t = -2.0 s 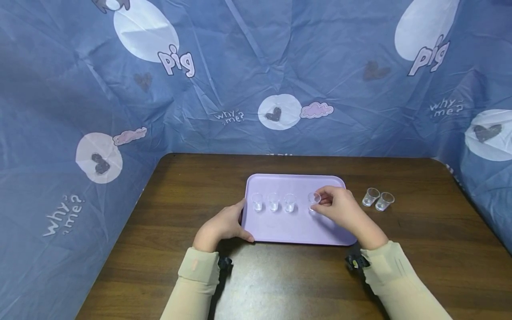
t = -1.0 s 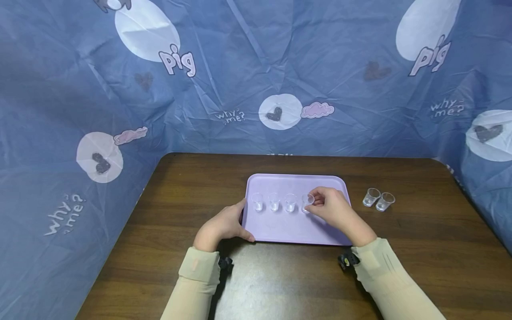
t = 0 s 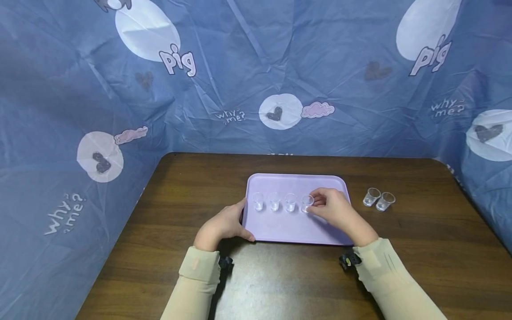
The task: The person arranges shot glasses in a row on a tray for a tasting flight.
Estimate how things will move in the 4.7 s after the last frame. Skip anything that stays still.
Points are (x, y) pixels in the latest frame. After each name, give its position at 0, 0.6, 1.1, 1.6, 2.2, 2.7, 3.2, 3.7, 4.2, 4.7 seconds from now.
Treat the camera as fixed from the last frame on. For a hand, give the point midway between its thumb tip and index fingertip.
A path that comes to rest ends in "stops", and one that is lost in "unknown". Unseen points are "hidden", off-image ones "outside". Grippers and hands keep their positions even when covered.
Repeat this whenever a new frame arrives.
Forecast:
right hand: (304, 202) (315, 198) (327, 196) (342, 193) (362, 192) (377, 193) (382, 195) (380, 199) (377, 200) (375, 200)

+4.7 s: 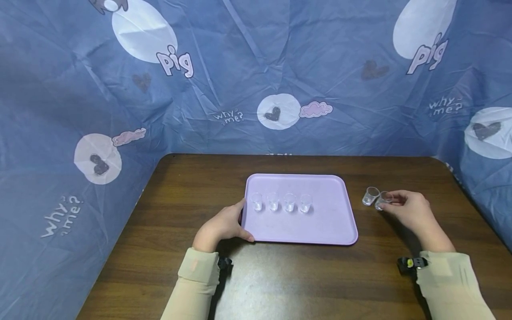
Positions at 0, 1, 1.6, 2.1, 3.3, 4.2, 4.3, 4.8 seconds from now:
clear shot glass: (383, 201) (388, 200) (379, 196) (360, 197) (325, 202) (322, 204) stops
right hand: (373, 199) (377, 197) (369, 194) (351, 196) (319, 200) (316, 202) (316, 202) (323, 198)

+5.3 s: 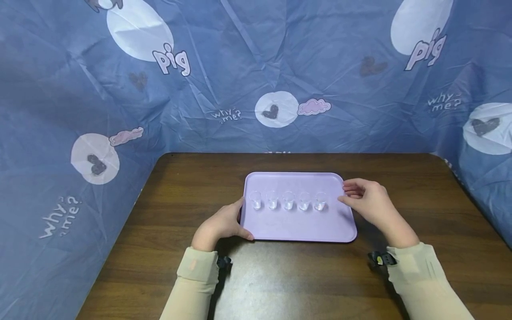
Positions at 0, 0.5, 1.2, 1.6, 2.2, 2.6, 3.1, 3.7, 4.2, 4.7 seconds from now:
clear shot glass: (369, 193) (369, 193) (369, 193) (369, 193) (369, 194) (368, 193) (367, 194) (352, 194) (340, 201) (337, 203)
right hand: (334, 190) (353, 184) (367, 183) (365, 189) (360, 192) (359, 192) (359, 193) (345, 193) (333, 199) (331, 202)

